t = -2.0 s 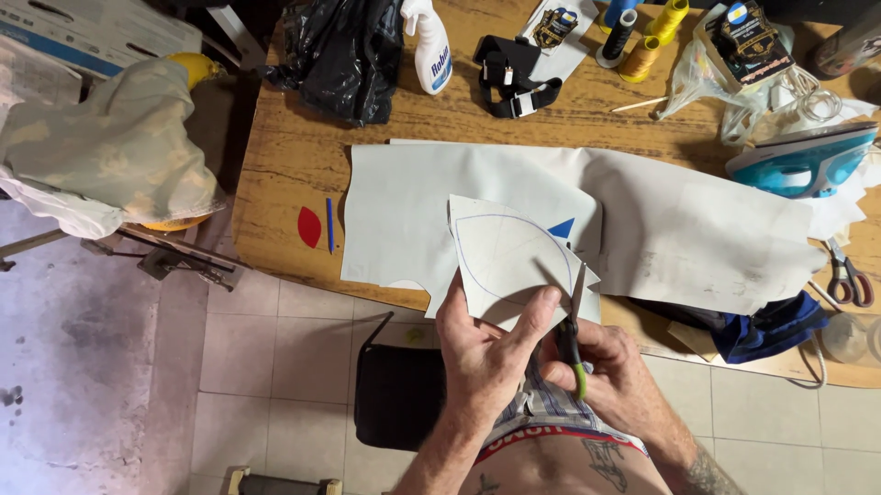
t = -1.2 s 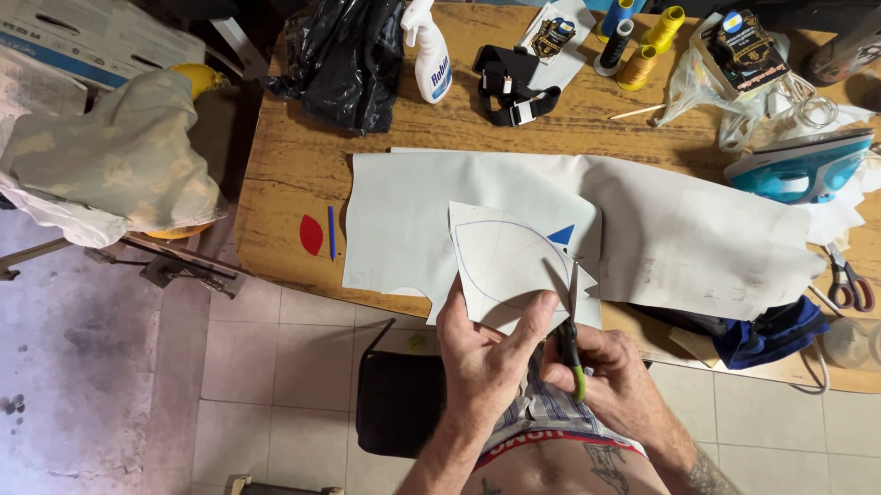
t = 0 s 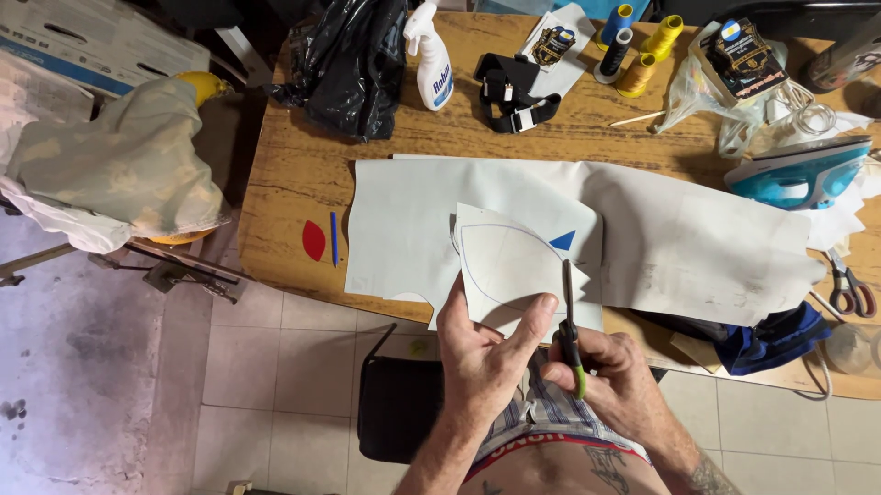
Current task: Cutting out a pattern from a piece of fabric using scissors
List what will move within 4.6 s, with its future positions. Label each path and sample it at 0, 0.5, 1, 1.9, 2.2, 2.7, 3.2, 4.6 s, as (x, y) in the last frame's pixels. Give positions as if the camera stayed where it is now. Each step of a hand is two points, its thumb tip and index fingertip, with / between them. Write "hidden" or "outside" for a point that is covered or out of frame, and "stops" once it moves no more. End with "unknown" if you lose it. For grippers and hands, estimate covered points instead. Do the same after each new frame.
green and black handled scissors: (570, 327) (584, 337) (591, 338) (588, 333) (589, 332) (591, 332) (588, 331) (579, 326)
white fabric piece with blue leaf outline: (512, 268) (531, 285) (537, 295) (538, 289) (540, 290) (542, 290) (538, 289) (534, 269)
left hand: (550, 300)/(517, 260) (566, 309)/(541, 275) (572, 314)/(545, 286) (574, 313)/(545, 278) (572, 316)/(547, 281) (574, 315)/(548, 286) (571, 318)/(547, 289) (554, 313)/(525, 288)
right hand: (544, 375)/(559, 378) (557, 384)/(547, 369) (562, 382)/(555, 359) (561, 382)/(556, 362) (564, 381)/(560, 357) (563, 384)/(569, 370) (561, 381)/(564, 374) (550, 377)/(557, 377)

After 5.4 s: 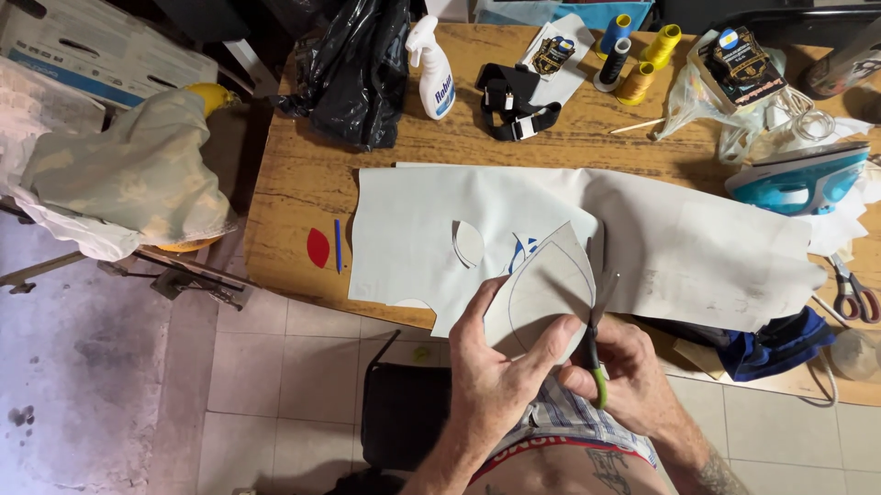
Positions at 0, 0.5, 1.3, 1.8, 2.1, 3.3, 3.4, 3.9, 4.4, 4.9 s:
green and black handled scissors: (592, 336) (591, 333) (590, 334) (588, 335) (587, 338) hidden hidden hidden (590, 335) (632, 332)
white fabric piece with blue leaf outline: (548, 298) (548, 298) (547, 300) (544, 305) (542, 308) (514, 303) (512, 293) (490, 276) (539, 311) (583, 310)
left hand: (571, 321)/(532, 293) (571, 318)/(536, 289) (569, 319)/(536, 290) (567, 326)/(535, 293) (565, 327)/(536, 288) (525, 331)/(521, 293) (503, 272)/(550, 293) (529, 297)/(531, 281) (570, 323)/(549, 303) (621, 330)/(591, 303)
right hand: (561, 378)/(561, 362) (563, 383)/(567, 369) (563, 383)/(565, 375) (562, 389)/(574, 385) (562, 389)/(572, 385) (558, 336)/(584, 339) (525, 340)/(549, 339) (525, 341)/(545, 342) (566, 383)/(565, 368) (592, 366)/(593, 353)

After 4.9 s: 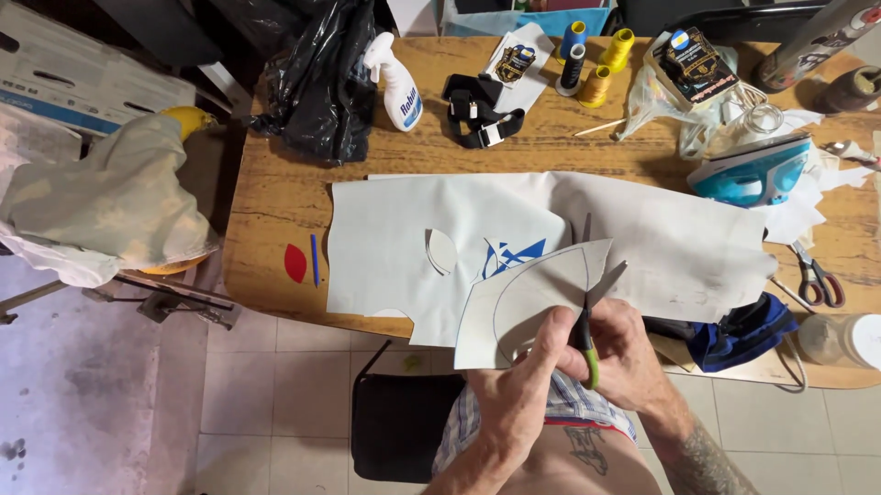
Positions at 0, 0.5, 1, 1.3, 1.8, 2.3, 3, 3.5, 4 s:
left hand: (564, 319)/(541, 295) (565, 319)/(537, 286) (563, 316)/(536, 288) (563, 313)/(536, 289) (556, 314)/(523, 279) (549, 312)/(511, 276) (558, 324)/(514, 281) (562, 325)/(529, 293) (554, 313)/(531, 283)

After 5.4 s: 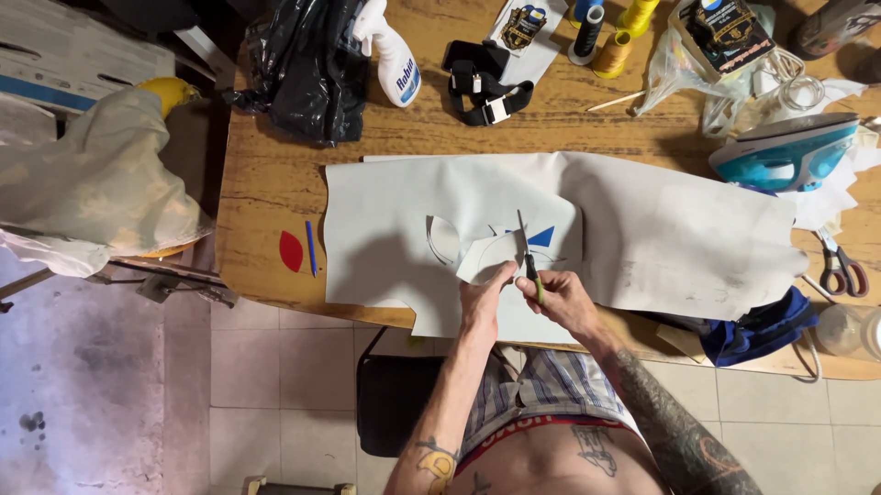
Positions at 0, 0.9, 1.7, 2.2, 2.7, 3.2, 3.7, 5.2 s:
green and black handled scissors: (529, 261) (567, 322) (557, 375) (555, 380) (550, 378) (548, 371) (549, 365) (567, 371)
white fabric piece with blue leaf outline: (490, 257) (472, 262) (483, 295) (482, 300) (477, 300) (476, 300) (476, 299) (504, 312)
left hand: (515, 263)/(503, 263) (503, 303)/(491, 272) (528, 345)/(518, 329) (528, 352)/(518, 336) (523, 351)/(514, 326) (521, 350)/(512, 327) (520, 350)/(513, 335) (537, 368)/(506, 343)
right hand: (521, 282)/(535, 308) (538, 354)/(534, 346) (526, 430)/(539, 406) (524, 437)/(538, 415) (520, 438)/(536, 420) (519, 432)/(527, 417) (517, 423)/(527, 412) (536, 423)/(531, 385)

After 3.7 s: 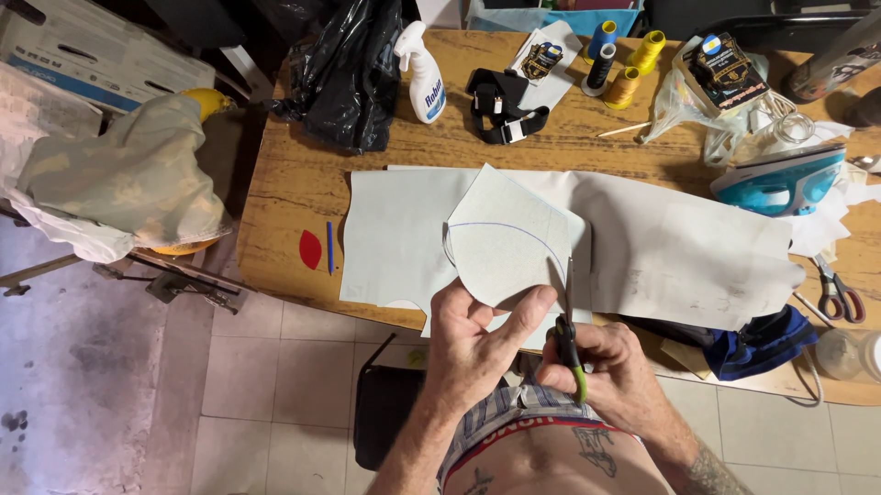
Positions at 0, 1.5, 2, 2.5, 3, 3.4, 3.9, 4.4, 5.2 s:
green and black handled scissors: (569, 331) (586, 335) (585, 336) (584, 333) (584, 331) (585, 330) (580, 327) (585, 325) (591, 333)
white fabric piece with blue leaf outline: (508, 256) (528, 281) (530, 280) (532, 276) (534, 277) (537, 276) (535, 271) (544, 275) (551, 285)
left hand: (547, 301)/(539, 292) (558, 330)/(528, 313) (559, 330)/(533, 312) (564, 324)/(549, 307) (557, 327)/(531, 295) (556, 327)/(529, 293) (551, 324)/(519, 294) (562, 298)/(555, 256) (568, 311)/(563, 270)
right hand: (537, 382)/(546, 378) (556, 379)/(550, 352) (557, 384)/(555, 360) (554, 383)/(564, 371) (553, 383)/(566, 375) (553, 383)/(567, 375) (550, 376)/(569, 372) (554, 373)/(561, 367) (563, 379)/(560, 354)

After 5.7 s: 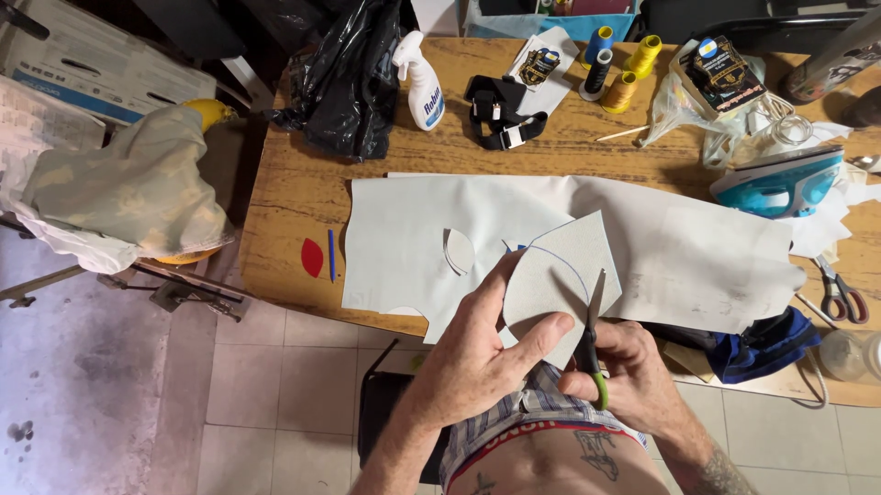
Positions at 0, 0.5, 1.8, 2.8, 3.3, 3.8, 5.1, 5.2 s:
left hand: (563, 321)/(556, 275) (565, 319)/(558, 270) (557, 315)/(557, 253) (576, 323)/(575, 252) (575, 326)/(577, 255) (571, 325)/(578, 255) (557, 326)/(570, 251) (556, 325)/(571, 251)

